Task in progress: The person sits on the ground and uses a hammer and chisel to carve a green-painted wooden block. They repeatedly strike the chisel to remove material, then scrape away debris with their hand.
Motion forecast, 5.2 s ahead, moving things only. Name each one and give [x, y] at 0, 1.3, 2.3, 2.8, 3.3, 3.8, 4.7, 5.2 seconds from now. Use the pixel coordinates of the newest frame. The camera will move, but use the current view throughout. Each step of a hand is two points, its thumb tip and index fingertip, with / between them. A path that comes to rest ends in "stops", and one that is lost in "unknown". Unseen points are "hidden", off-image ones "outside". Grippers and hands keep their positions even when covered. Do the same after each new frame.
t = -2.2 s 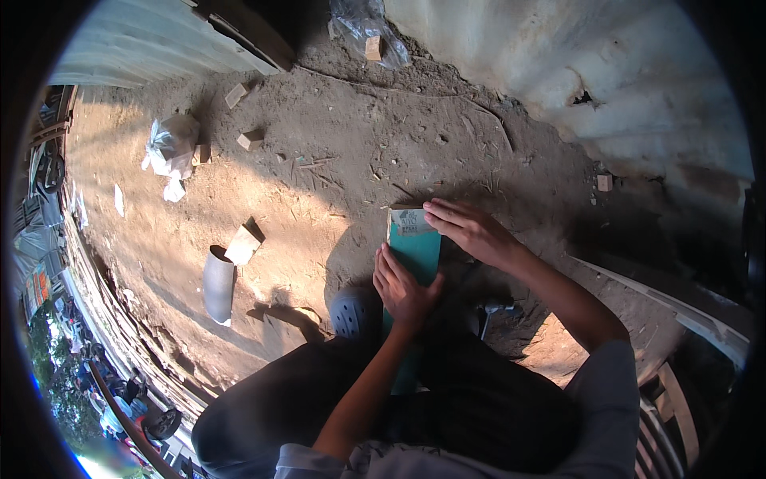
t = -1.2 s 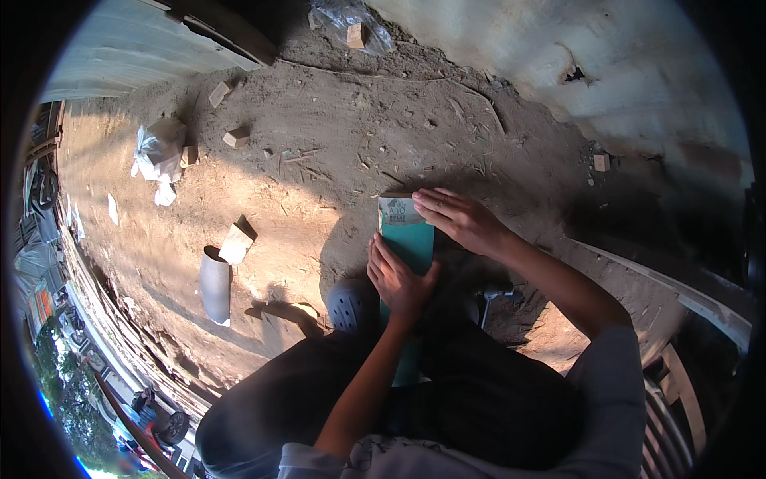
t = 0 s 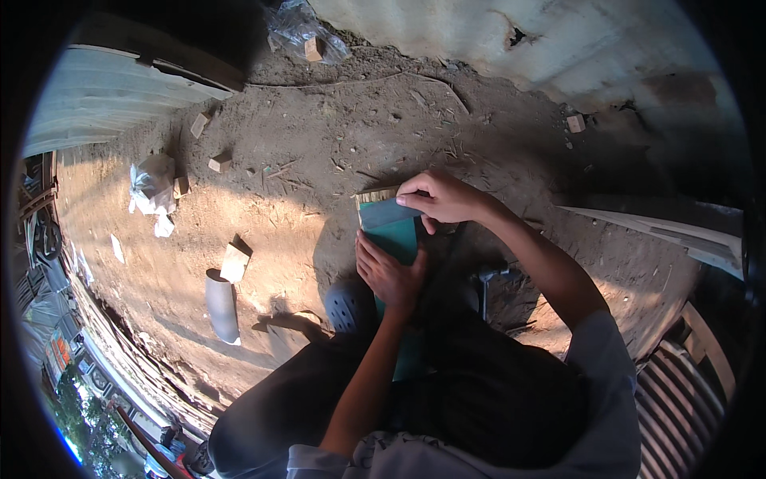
green-painted wooden plank: [400, 275] [475, 394] [418, 329] [401, 336] [394, 357] [388, 350] stops
piece of sandpaper: [389, 212] [522, 225] stops
ball-peen hammer with black handle: [485, 293] [485, 293] [485, 293] [485, 293] [501, 280] [513, 275] [516, 272] [511, 287]
chisel with wooden handle: [452, 249] [452, 249] [452, 249] [452, 249] [452, 249] [435, 250] [344, 227] [356, 229]
left hand: [419, 246]/[359, 232] [422, 208]/[377, 171] [412, 233]/[353, 205] [407, 209]/[350, 181] [380, 214]/[366, 197] [439, 289]/[420, 280] [356, 253]/[320, 223] [377, 255]/[360, 224]
right hand: [406, 190]/[411, 198] [523, 268]/[528, 260] [477, 290]/[486, 269] [478, 286]/[486, 270] [491, 275]/[496, 268] [498, 256]/[501, 261] [502, 244]/[500, 247] [489, 258]/[486, 246]

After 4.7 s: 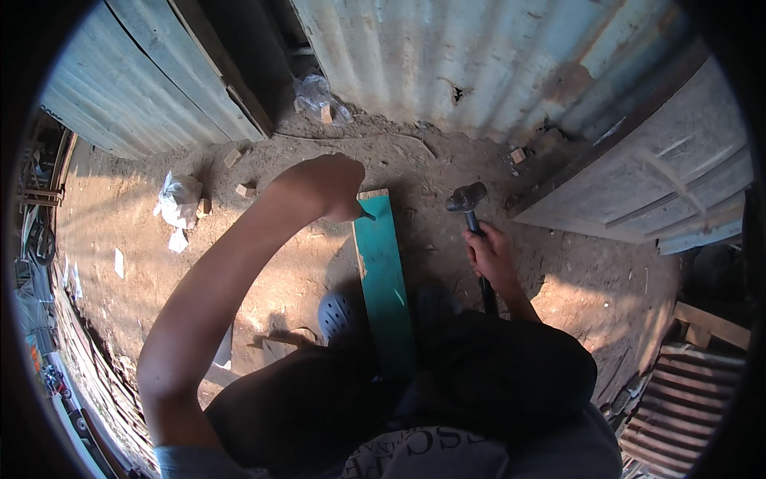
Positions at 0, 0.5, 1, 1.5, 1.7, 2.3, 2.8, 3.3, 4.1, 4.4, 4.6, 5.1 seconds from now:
ball-peen hammer with black handle: [476, 235] [467, 222] [487, 195] [448, 219] [438, 231] [442, 282] [427, 311] [432, 310] [429, 302] [419, 295] [420, 311] [431, 304]
chisel with wooden handle: [353, 201] [361, 198] [378, 195] [389, 248] [379, 246] [369, 268] [371, 262] [375, 270] [364, 251] [364, 249] [365, 250] [359, 245]
left hand: [362, 206]/[339, 192] [377, 196]/[365, 191] [391, 209]/[380, 178] [403, 273]/[411, 241] [393, 269]/[399, 235] [382, 295]/[381, 288] [383, 280]/[381, 274] [386, 310]/[389, 301] [384, 284]/[375, 275] [386, 283]/[379, 273] [387, 281]/[381, 274] [375, 290]/[375, 278]
right hand: [467, 234]/[467, 239] [455, 232]/[453, 226] [470, 224]/[475, 206] [456, 248]/[453, 229] [463, 238]/[447, 220] [448, 317]/[446, 303] [443, 349]/[436, 325] [447, 341]/[434, 324] [440, 334]/[432, 313] [429, 329]/[432, 309] [420, 336]/[433, 324] [431, 327]/[436, 319]

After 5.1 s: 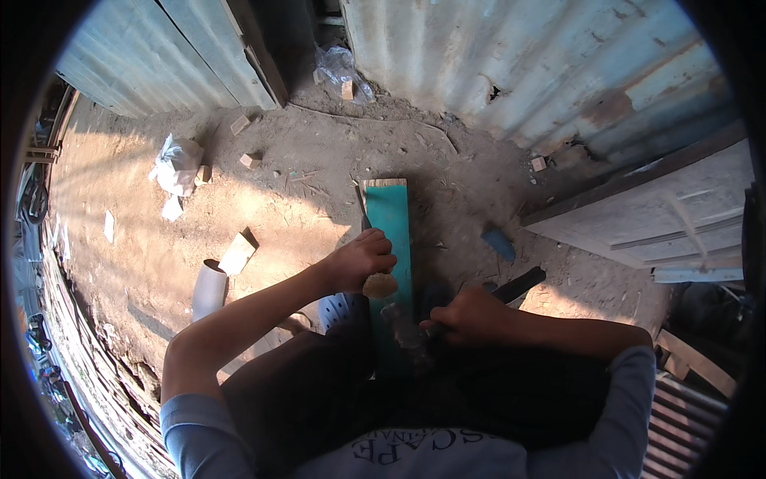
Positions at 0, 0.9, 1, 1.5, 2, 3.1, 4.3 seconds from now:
ball-peen hammer with black handle: [452, 317] [542, 223] [543, 229] [542, 229] [565, 226] [556, 220] [541, 226]
chisel with wooden handle: [370, 236] [432, 196] [433, 196] [435, 187] [433, 188] [435, 184] [420, 194]
left hand: [382, 285]/[384, 273] [465, 215]/[467, 188] [468, 211]/[475, 186] [469, 198]/[470, 177] [468, 197]/[467, 179] [466, 190]/[465, 179] [452, 212]/[453, 195]
right hand: [438, 331]/[444, 324] [539, 221]/[526, 217] [546, 216]/[529, 215] [550, 213]/[533, 215] [574, 199]/[556, 202] [560, 198]/[544, 210] [561, 201]/[544, 211]

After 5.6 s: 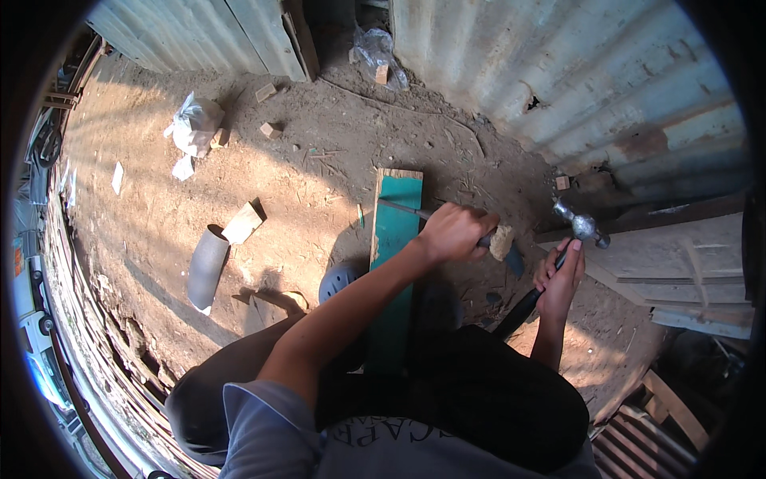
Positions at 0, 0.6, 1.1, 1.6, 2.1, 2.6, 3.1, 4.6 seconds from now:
ball-peen hammer with black handle: [559, 261] [554, 271] [552, 269] [536, 264] [566, 267] [528, 263] [537, 262] [541, 278]
chisel with wooden handle: [445, 223] [451, 213] [451, 212] [449, 209] [447, 205] [445, 212] [424, 210] [442, 226]
left hand: [476, 244]/[488, 223] [487, 235]/[489, 212] [489, 220]/[488, 206] [486, 224]/[487, 210] [486, 224]/[488, 205] [482, 227]/[485, 211] [452, 233]/[457, 214] [478, 239]/[481, 219]
right hand: [581, 239]/[560, 248] [572, 250]/[552, 259] [572, 248]/[553, 258] [557, 247]/[542, 261] [582, 252]/[560, 260] [544, 247]/[530, 260] [549, 247]/[532, 260] [555, 260]/[537, 269]

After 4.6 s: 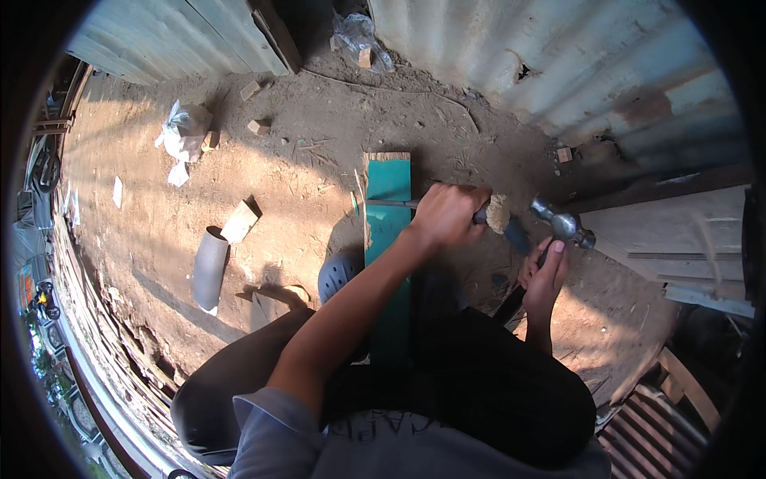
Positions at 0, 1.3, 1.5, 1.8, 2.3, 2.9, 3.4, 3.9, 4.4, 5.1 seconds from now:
ball-peen hammer with black handle: [545, 257] [551, 254] [549, 256] [546, 255] [543, 254] [568, 243] [555, 233] [560, 230] [563, 211] [528, 213]
chisel with wooden handle: [436, 208] [434, 187] [428, 192] [436, 197] [438, 181] [445, 164] [440, 168] [444, 161] stops
left hand: [475, 219]/[476, 198] [469, 207]/[477, 180] [458, 212]/[474, 183] [465, 220]/[482, 188] [468, 201]/[483, 168] [482, 173]/[477, 157] [478, 180]/[474, 166] [484, 169]/[478, 153] [488, 159]/[477, 147] [477, 159]/[471, 150]
right hand: [558, 238]/[540, 248] [572, 237]/[550, 247] [569, 236]/[547, 248] [563, 236]/[544, 246] [558, 236]/[539, 247] [589, 224]/[567, 232] [571, 210]/[551, 220] [578, 207]/[556, 219] [577, 183]/[557, 195] [548, 184]/[536, 197]

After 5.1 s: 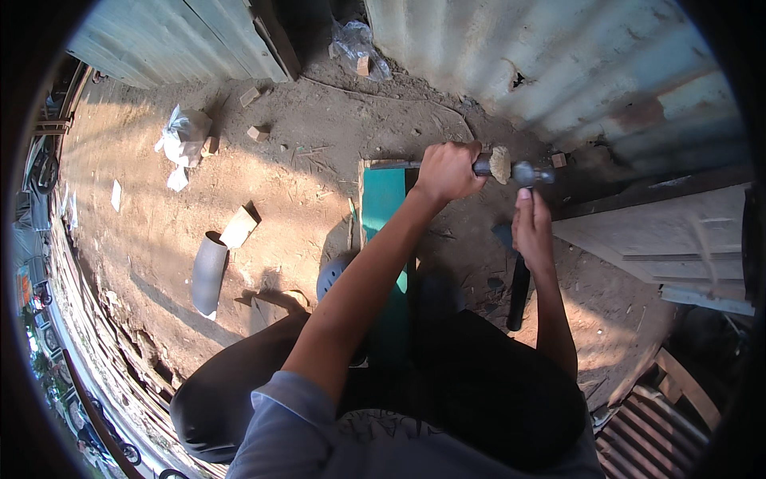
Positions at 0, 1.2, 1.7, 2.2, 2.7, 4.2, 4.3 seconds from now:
ball-peen hammer with black handle: [524, 219] [565, 203] [549, 227] [540, 234] [547, 239] [523, 241] [542, 246]
chisel with wooden handle: [439, 165] [439, 166] [439, 175] [437, 196] [437, 193] [435, 182] [432, 186]
left hand: [474, 167]/[469, 157] [472, 170]/[468, 156] [472, 181]/[467, 168] [468, 210]/[470, 196] [468, 205]/[468, 192] [471, 192]/[469, 179] [470, 192]/[467, 178]
right hand: [543, 190]/[531, 203] [571, 174]/[554, 191] [556, 201]/[542, 216] [561, 212]/[541, 224] [565, 219]/[546, 230] [550, 226]/[534, 240] [559, 226]/[542, 239]

